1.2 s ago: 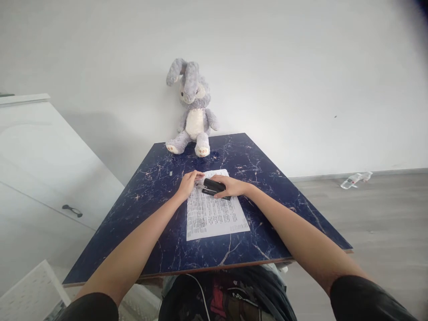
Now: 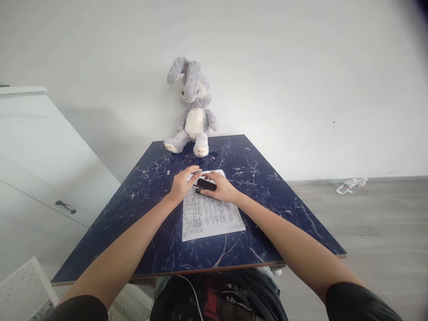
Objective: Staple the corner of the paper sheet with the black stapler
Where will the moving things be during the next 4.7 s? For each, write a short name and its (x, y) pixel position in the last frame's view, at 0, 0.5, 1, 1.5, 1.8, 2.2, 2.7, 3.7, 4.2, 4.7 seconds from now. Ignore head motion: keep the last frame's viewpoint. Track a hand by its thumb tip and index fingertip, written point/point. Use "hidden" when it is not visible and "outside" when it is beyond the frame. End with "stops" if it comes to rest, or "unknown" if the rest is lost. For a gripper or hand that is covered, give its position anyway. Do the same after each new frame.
black stapler: (209, 186) (210, 190) (210, 190) (208, 188) (215, 180) stops
silver staple strip: (168, 172) (168, 172) (170, 172) (179, 169) (189, 168) (191, 172) (195, 178) (200, 179) stops
silver staple strip: (202, 173) (204, 174) (236, 169) stops
left hand: (201, 175)/(199, 170) (201, 181)/(198, 178) (168, 174)/(170, 173) (180, 171)/(180, 171) (189, 167)/(192, 164) (197, 172)/(195, 169) (203, 180)/(200, 176) stops
right hand: (203, 191)/(201, 179) (211, 175)/(206, 175) (233, 167)/(235, 166) (203, 196)/(204, 188) (213, 184)/(212, 180) stops

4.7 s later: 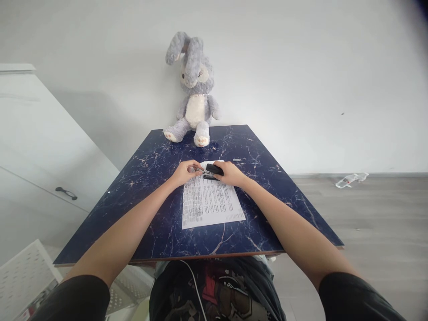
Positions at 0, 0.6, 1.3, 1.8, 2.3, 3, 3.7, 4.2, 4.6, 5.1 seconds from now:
black stapler: (215, 172) (215, 172) (213, 176) (237, 161) (232, 167) (234, 168) (218, 173) (242, 190) (250, 192) (200, 186)
printed paper sheet: (211, 195) (211, 195) (211, 195) (209, 192) (206, 191) (205, 191) (205, 192) (236, 204) (240, 203) (192, 197)
left hand: (204, 172)/(202, 169) (203, 174)/(202, 173) (204, 178)/(205, 171) (205, 181)/(208, 168) (203, 180)/(205, 169) (202, 182)/(205, 169) (201, 176)/(205, 170) (186, 161)/(192, 161) (179, 158)/(183, 159) (149, 154)/(148, 154)
right hand: (216, 176)/(214, 172) (216, 176)/(214, 172) (209, 180)/(207, 175) (236, 164)/(235, 162) (227, 173)/(225, 168) (219, 166)/(222, 168) (210, 169)/(216, 169) (232, 188)/(237, 189) (239, 164)/(239, 160) (183, 165)/(186, 158)

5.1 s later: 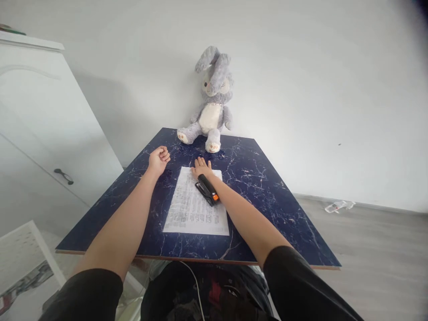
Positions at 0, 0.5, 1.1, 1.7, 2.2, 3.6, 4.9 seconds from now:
black stapler: (207, 190) (187, 187) (211, 185) (223, 188) (222, 188) (223, 173) (220, 186)
printed paper sheet: (198, 200) (177, 198) (204, 197) (215, 196) stops
left hand: (166, 151)/(164, 150) (160, 150)/(158, 150) (194, 162)/(196, 160) (208, 177)/(214, 174) (206, 163)/(209, 167) (203, 161)/(202, 162) (176, 162)/(180, 157)
right hand: (193, 167)/(196, 160) (183, 158)/(177, 157) (210, 190)/(207, 184) (234, 196)/(223, 186) (232, 193)/(221, 179) (227, 181)/(221, 173) (256, 172)/(253, 173)

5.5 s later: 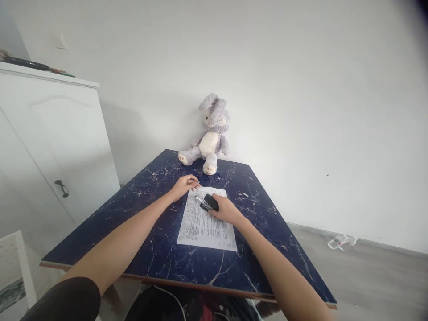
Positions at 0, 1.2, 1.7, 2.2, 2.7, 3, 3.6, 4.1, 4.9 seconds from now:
black stapler: (212, 204) (218, 202) (218, 202) (218, 202) (218, 203) (218, 203) (218, 202) (216, 203) (237, 201)
silver staple strip: (196, 184) (202, 197) (202, 194) (202, 191) (203, 197) (203, 197) hidden hidden hidden
left hand: (199, 182)/(197, 182) (209, 202)/(208, 200) (202, 183)/(200, 182) (208, 196)/(209, 190) (208, 202)/(209, 200) (208, 202)/(209, 200) (199, 202)/(203, 200) (209, 204)/(212, 199) (209, 204)/(212, 196)
right hand: (209, 213)/(211, 204) (218, 208)/(218, 204) (217, 208)/(219, 204) (217, 208)/(217, 203) (217, 208)/(219, 204) (217, 208)/(219, 204) (217, 208)/(219, 204) (211, 207)/(214, 203) (232, 204)/(237, 203)

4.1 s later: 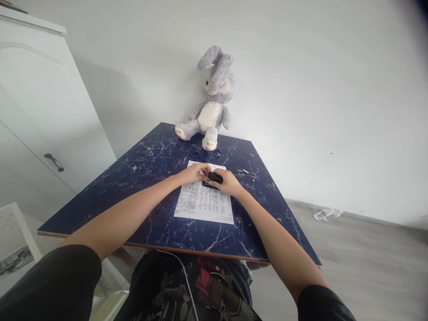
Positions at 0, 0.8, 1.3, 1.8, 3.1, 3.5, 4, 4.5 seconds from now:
black stapler: (214, 179) (235, 177) (231, 177) (235, 177) (254, 201) (250, 196) (184, 180) (175, 177)
printed paper sheet: (205, 193) (205, 193) (205, 193) (205, 193) (240, 208) (236, 204) (171, 192) (166, 190)
left hand: (206, 179)/(209, 175) (207, 180)/(210, 172) (209, 184)/(214, 176) (211, 186)/(215, 178) (202, 164)/(203, 169) (190, 154)/(194, 159) (151, 139)/(150, 141) (158, 144)/(159, 145)
right hand: (209, 182)/(211, 179) (230, 180)/(235, 179) (223, 178)/(227, 180) (221, 175)/(223, 179) (247, 178)/(246, 188) (233, 175)/(236, 167) (172, 162)/(173, 156) (178, 184)/(177, 172)

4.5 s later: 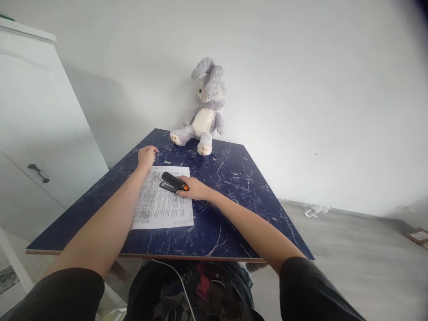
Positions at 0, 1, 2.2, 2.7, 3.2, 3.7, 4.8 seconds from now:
black stapler: (174, 184) (215, 188) (212, 181) (216, 180) (214, 190) stops
printed paper sheet: (165, 197) (200, 200) stops
silver staple strip: (167, 162) (167, 162) (167, 162) (167, 162) (167, 162) hidden (191, 173)
silver staple strip: hidden hidden hidden hidden hidden (228, 169) (242, 177)
left hand: (156, 151)/(156, 152) (191, 161)/(197, 167) (189, 170)/(192, 172) (193, 182)/(193, 183) (210, 184)/(210, 180) (190, 164)/(191, 166) (196, 177)/(199, 175)
right hand: (177, 191)/(175, 179) (221, 190)/(215, 179) (220, 184)/(207, 181) (219, 187)/(217, 182) (213, 189)/(208, 180) (231, 171)/(228, 171) (216, 187)/(213, 177)

